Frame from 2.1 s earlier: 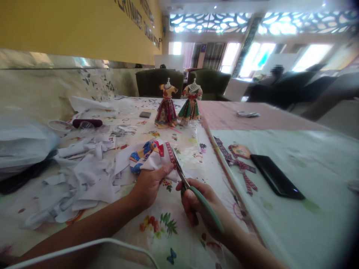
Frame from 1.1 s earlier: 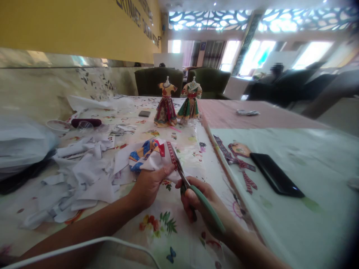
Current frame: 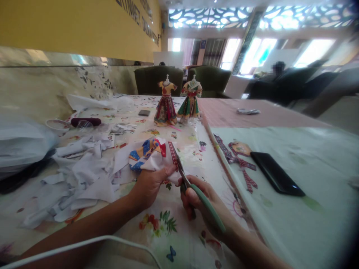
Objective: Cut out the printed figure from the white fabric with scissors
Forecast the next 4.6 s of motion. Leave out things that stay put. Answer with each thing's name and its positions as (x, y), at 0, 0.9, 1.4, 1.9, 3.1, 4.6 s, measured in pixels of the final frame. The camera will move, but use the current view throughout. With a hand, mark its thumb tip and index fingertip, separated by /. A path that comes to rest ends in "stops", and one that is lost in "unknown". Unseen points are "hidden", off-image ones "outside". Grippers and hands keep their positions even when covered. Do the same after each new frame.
left hand: (176, 163)/(177, 154) (178, 163)/(179, 153) (178, 163)/(180, 154) (177, 164)/(178, 152) (174, 158)/(168, 160) (173, 159)/(171, 154)
right hand: (184, 188)/(180, 192) (183, 188)/(178, 188) (183, 187)/(179, 190) (182, 187)/(180, 193) (175, 189)/(177, 193) (178, 191)/(176, 192)

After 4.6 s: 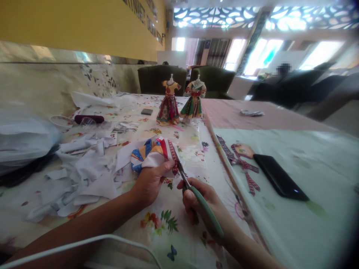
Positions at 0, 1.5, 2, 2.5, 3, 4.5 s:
left hand: (177, 158)/(174, 153) (178, 160)/(175, 161) (178, 161)/(176, 159) (178, 162)/(177, 162) stops

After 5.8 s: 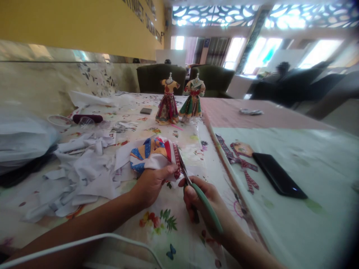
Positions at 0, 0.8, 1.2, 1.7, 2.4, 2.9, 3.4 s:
left hand: (178, 164)/(179, 164) (179, 165)/(180, 169) (180, 165)/(180, 167) (180, 165)/(180, 169) (180, 166)/(180, 168) (180, 167)/(181, 172) (180, 166)/(182, 169)

